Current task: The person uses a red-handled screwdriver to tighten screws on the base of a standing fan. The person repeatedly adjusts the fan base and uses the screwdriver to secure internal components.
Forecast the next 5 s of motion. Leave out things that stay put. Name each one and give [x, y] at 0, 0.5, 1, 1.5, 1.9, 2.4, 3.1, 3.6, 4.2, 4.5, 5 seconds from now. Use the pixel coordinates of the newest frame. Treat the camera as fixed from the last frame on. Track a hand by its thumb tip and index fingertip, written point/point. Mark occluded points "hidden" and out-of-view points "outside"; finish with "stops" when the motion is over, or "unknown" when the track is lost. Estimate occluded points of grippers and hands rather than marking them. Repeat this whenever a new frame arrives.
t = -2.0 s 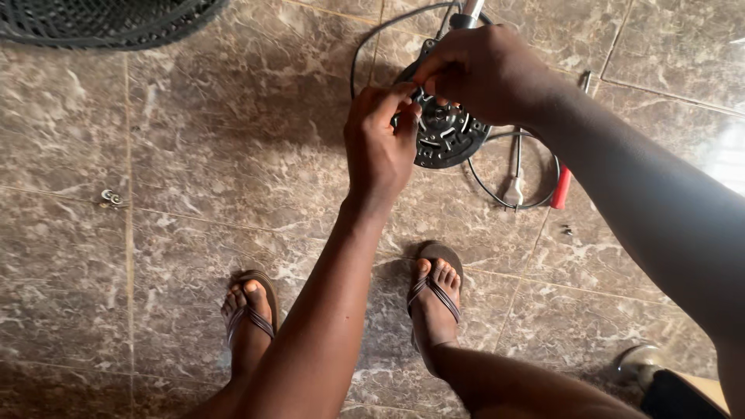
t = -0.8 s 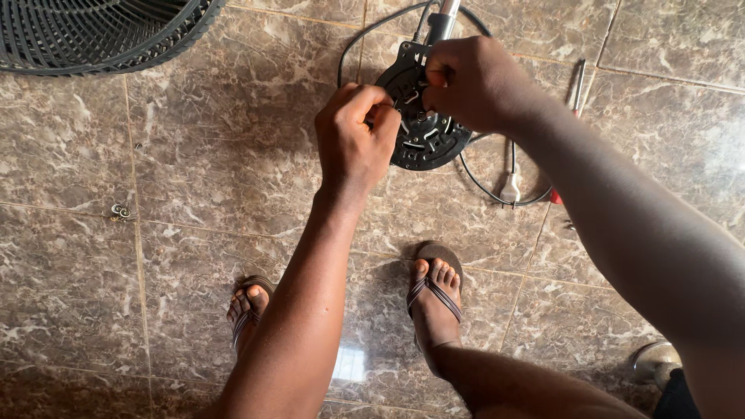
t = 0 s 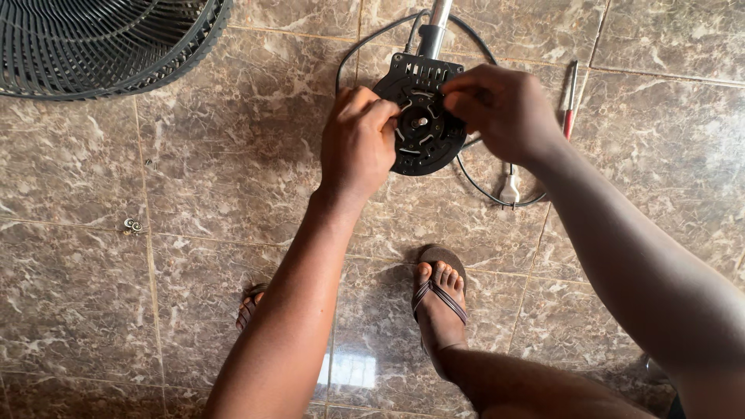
red-handled screwdriver: [567, 130] [567, 130] [538, 99] [504, 88] [492, 99] [478, 87] [481, 89] [498, 91] [521, 83] [553, 51] [519, 87]
black fan motor head on metal pole: [417, 120] [420, 119] [421, 111] [426, 108] [431, 112] [433, 118] [429, 112] [429, 110] [436, 109] stops
left hand: [389, 119]/[391, 114] [405, 122]/[395, 118] [405, 115]/[394, 114] [402, 115]/[401, 111] [391, 106]/[396, 95] [403, 111]/[403, 106] [415, 114]/[408, 108] [410, 107]/[406, 106] [412, 105]/[407, 103] [414, 107]/[407, 99] [416, 108]/[411, 98]
right hand: [453, 101]/[453, 92] [556, 137]/[594, 113] [543, 121]/[556, 93] [522, 132]/[525, 109] [519, 149]/[514, 119] [504, 139]/[488, 91] [507, 135]/[493, 93] [527, 139]/[517, 92] [570, 125]/[569, 111] [617, 77]/[601, 75] [614, 75]/[603, 76]

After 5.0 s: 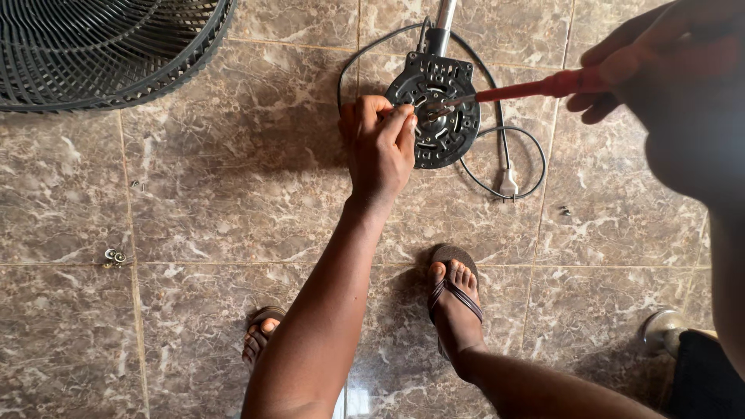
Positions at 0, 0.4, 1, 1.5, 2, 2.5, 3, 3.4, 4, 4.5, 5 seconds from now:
red-handled screwdriver: [530, 88] [507, 106] [501, 98] [509, 87] [515, 88] [518, 83] [519, 73] [520, 80] [510, 95] [504, 100] [461, 94]
left hand: [415, 119]/[410, 110] [415, 123]/[410, 110] [410, 115]/[408, 109] [413, 116]/[410, 112] [414, 117]/[410, 113] [416, 116]/[413, 110] [418, 117]/[417, 110] [418, 119]/[416, 109] [420, 119]/[417, 108] [422, 119]/[417, 108] [427, 111]/[421, 105]
right hand: [616, 71]/[601, 74] [549, 95]/[570, 91] [548, 77]/[565, 77] [562, 60]/[557, 77] [575, 59]/[574, 81] [587, 53]/[572, 72] [583, 48]/[563, 59] [580, 45]/[572, 69] [559, 64]/[561, 89] [547, 72]/[553, 94] [490, 86]/[504, 71]

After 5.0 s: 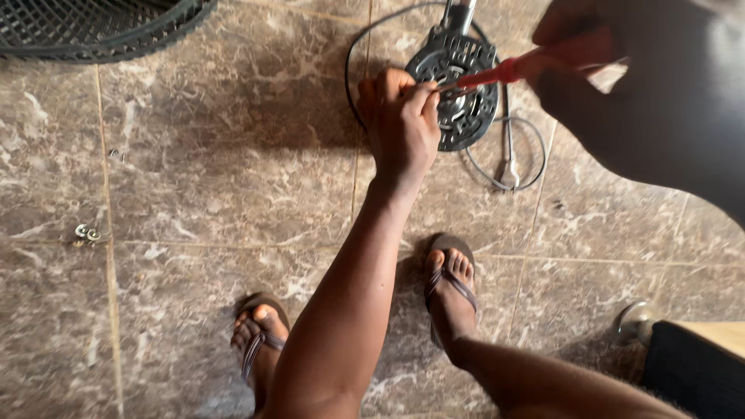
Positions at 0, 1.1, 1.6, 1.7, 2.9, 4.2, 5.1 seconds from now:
red-handled screwdriver: [503, 72] [513, 82] [515, 84] [515, 82] [506, 84] [502, 87] [505, 93]
left hand: [436, 100]/[430, 94] [440, 103]/[430, 101] [444, 99]/[432, 97] [446, 94]/[434, 90] [437, 96]/[432, 91] [442, 88]/[437, 79] [447, 92]/[437, 88]
right hand: [538, 65]/[552, 50] [526, 106]/[571, 72] [546, 55]/[561, 33] [558, 42]/[579, 21] [540, 60]/[557, 51] [487, 82]/[538, 37] [542, 86]/[570, 46]

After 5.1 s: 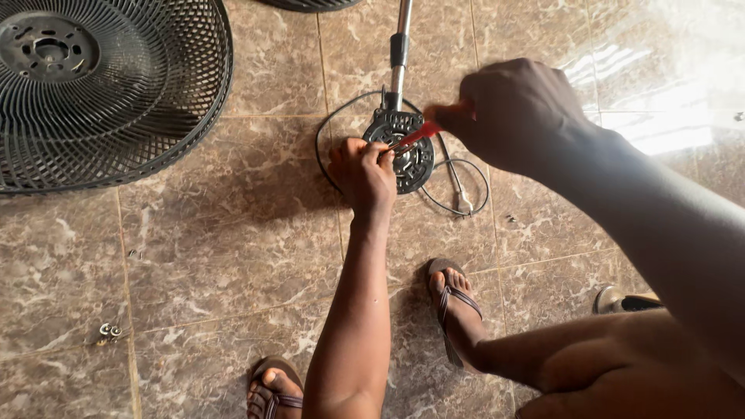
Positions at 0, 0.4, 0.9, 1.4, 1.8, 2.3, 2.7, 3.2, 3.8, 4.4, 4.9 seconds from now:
red-handled screwdriver: [428, 128] [420, 126] [419, 136] [412, 142] [410, 137] [419, 139] [407, 144] [418, 135] [490, 114] [454, 161] [474, 164]
black fan motor head on metal pole: [398, 154] [398, 156] [397, 153] [398, 150] [398, 155] [394, 149] [396, 151] [395, 151] [387, 167] [376, 174] [360, 185]
left hand: [393, 151]/[385, 150] [392, 153]/[382, 151] [389, 154]/[381, 153] [391, 153]/[382, 150] [389, 155]/[381, 149] [387, 155]/[380, 150] [387, 157]/[381, 152] [388, 157]/[381, 153] [374, 157]/[363, 144] [376, 161]/[364, 142] [385, 166]/[376, 147]
right hand: [447, 117]/[452, 94] [434, 117]/[443, 104] [440, 149]/[420, 123] [420, 153]/[430, 133] [429, 141]/[438, 131] [438, 147]/[454, 138] [428, 153]/[429, 135] [426, 144]/[433, 137] [518, 129]/[519, 118] [477, 173]/[473, 167] [499, 178]/[503, 167]

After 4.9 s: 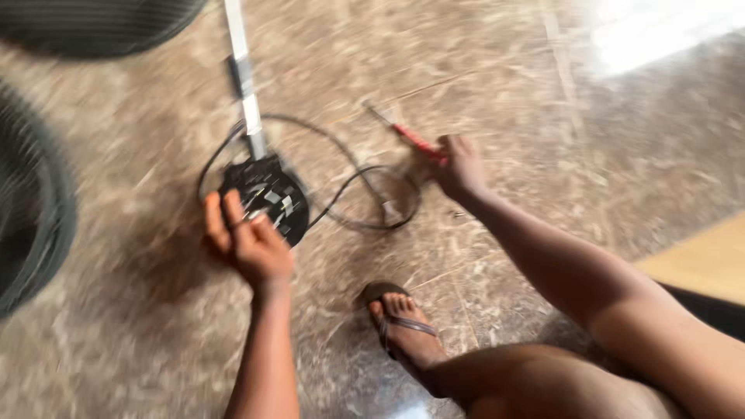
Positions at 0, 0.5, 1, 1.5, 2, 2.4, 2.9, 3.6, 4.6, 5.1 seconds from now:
red-handled screwdriver: [412, 137] [413, 122] stops
black fan motor head on metal pole: [265, 206] [270, 193] [270, 193] [270, 193] [270, 193] [272, 160] [282, 175] [284, 171] [286, 168] [279, 167]
small metal screw: hidden [471, 204] [472, 203] [405, 210] [298, 220] [308, 151] [298, 168] [269, 232] [275, 232] [270, 227]
left hand: [256, 206]/[238, 187] [379, 166]/[370, 145] [422, 217]/[417, 202] [377, 205]/[373, 197] [196, 202]/[175, 189] [265, 218]/[182, 159] [274, 231]/[202, 174] [269, 227]/[200, 172] [271, 221]/[203, 176] [273, 231]/[269, 225]
right hand: [440, 152]/[444, 136] [483, 209]/[484, 204] [473, 205]/[477, 209] [432, 184]/[433, 185] [309, 204]/[307, 205] [312, 153]/[308, 147] [307, 165]/[303, 163] [279, 231]/[279, 227] [279, 223]/[280, 224] [275, 231]/[281, 220]

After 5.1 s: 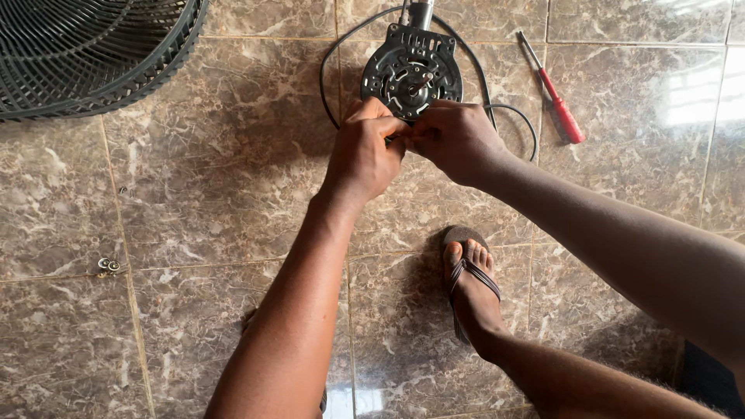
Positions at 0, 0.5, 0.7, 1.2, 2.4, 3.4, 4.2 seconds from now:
red-handled screwdriver: [551, 88] [551, 88] [551, 96] [619, 29] [510, 148] [508, 151] [501, 146]
black fan motor head on metal pole: [411, 84] [406, 95] [405, 98] [411, 90] [424, 81] [430, 77] [433, 78]
small metal screw: [403, 137] hidden hidden hidden [418, 134] stops
left hand: [404, 142]/[403, 135] [408, 146]/[407, 145] [401, 141]/[404, 142] [403, 144]/[404, 138] [419, 138]/[414, 128] stops
right hand: [407, 143]/[417, 134] [526, 90]/[521, 86] [553, 119]/[578, 112] [561, 157]/[570, 154] [549, 172]/[556, 149] [552, 168]/[555, 149] [544, 160]/[543, 143]

